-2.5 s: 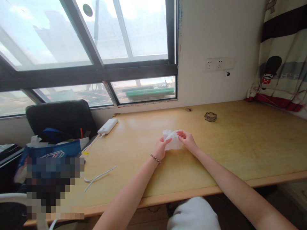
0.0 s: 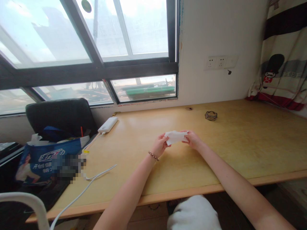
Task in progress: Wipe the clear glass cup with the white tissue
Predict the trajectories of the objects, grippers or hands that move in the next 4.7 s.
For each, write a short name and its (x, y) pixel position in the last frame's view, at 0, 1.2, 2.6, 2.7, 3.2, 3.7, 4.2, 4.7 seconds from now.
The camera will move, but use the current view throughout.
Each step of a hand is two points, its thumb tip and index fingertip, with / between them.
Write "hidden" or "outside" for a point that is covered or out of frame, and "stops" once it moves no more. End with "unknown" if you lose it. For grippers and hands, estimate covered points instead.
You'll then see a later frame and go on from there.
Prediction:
white tissue: (176, 137) (182, 137) (174, 138) (174, 138) (178, 140) (179, 142) (182, 138) (184, 136)
left hand: (170, 137)/(172, 134) (174, 146)/(177, 148) (177, 142)/(177, 139) (177, 143)/(178, 140) (180, 148)/(180, 142) (178, 143)/(180, 137) (179, 147)/(181, 146) (175, 145)/(180, 141)
right hand: (182, 135)/(179, 134) (185, 130)/(188, 126) (177, 138)/(169, 138) (178, 136)/(170, 135) (183, 129)/(177, 126) (180, 134)/(178, 129) (186, 131)/(185, 129) (190, 130)/(187, 127)

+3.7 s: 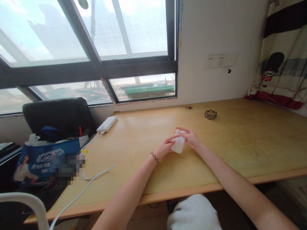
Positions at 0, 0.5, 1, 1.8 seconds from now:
white tissue: (179, 141) (182, 137) (184, 136) (194, 132)
left hand: (178, 142)/(180, 136) (178, 146)/(181, 145) (175, 144)/(180, 140) (183, 153)/(185, 150)
right hand: (180, 134)/(177, 128) (185, 130)/(185, 128) (189, 129)/(186, 126) (188, 134)/(189, 133)

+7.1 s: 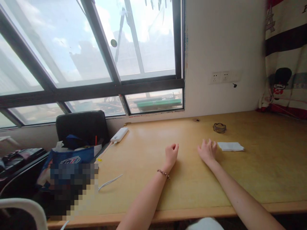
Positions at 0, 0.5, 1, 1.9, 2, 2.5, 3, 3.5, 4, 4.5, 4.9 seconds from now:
white tissue: (230, 146) (203, 144) (175, 148) (174, 152) stops
clear glass cup: (219, 128) (219, 128) (219, 128) (212, 126) (211, 125) (182, 140) (181, 140) (183, 140) (148, 135) (141, 139) (141, 140)
left hand: (178, 144)/(175, 152) (183, 149)/(183, 153) (191, 158)/(190, 148) (189, 153)/(186, 155) (187, 152)/(186, 151) (182, 149)/(183, 144) (182, 149)/(183, 145) (182, 150)/(186, 145) (149, 142)/(152, 138) (141, 145)/(144, 141) (143, 143)/(143, 139)
right hand: (200, 145)/(203, 141) (198, 143)/(197, 143) (207, 137)/(205, 134) unknown

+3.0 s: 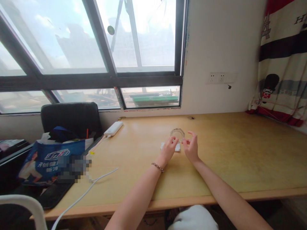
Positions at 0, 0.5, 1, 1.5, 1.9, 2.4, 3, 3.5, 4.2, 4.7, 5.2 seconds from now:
white tissue: (171, 148) (171, 148) (171, 148) (171, 148) (171, 148) (171, 148) (171, 148) (171, 146) (133, 146) stops
clear glass cup: (177, 135) (178, 136) (144, 130) (136, 134) (137, 134) (137, 133) (137, 130) stops
left hand: (177, 144)/(178, 141) (177, 146)/(181, 140) (145, 137)/(148, 133) (137, 140)/(140, 136) (139, 137)/(138, 134) (141, 138)/(140, 132) (142, 136)/(142, 131) (178, 152)/(179, 150) (140, 149)/(139, 151) (144, 149)/(141, 147) (179, 139)/(183, 141)
right hand: (184, 140)/(188, 133) (183, 138)/(185, 137) (180, 140)/(180, 138) (177, 142)/(177, 141) (177, 143)/(176, 142) (176, 143)/(176, 143) (177, 144)/(176, 145) (181, 144)/(180, 149) (181, 146)/(180, 150) (181, 146)/(180, 150) (182, 139)/(179, 148)

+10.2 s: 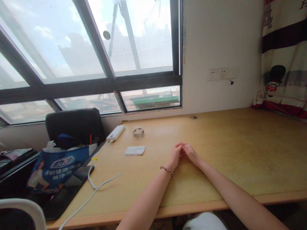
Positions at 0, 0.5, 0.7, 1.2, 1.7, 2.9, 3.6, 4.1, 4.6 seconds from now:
white tissue: (135, 151) (135, 151) (135, 151) (141, 148) (185, 144) (184, 141) (183, 143) (182, 143) (182, 146)
left hand: (185, 146)/(187, 148) (186, 144)/(188, 148) (184, 144)/(184, 144) (164, 143)/(157, 139) (192, 157)/(194, 159) (186, 146)/(185, 143) (178, 143)/(180, 143) (174, 141)/(178, 140) (180, 145)/(179, 139)
right hand: (181, 143)/(180, 153) (183, 142)/(180, 152) (186, 140)/(183, 147) (197, 133)/(192, 139) (189, 138)/(188, 142) (186, 141)/(185, 140) (184, 142)/(184, 144) (187, 140)/(188, 140) (186, 141)/(184, 142)

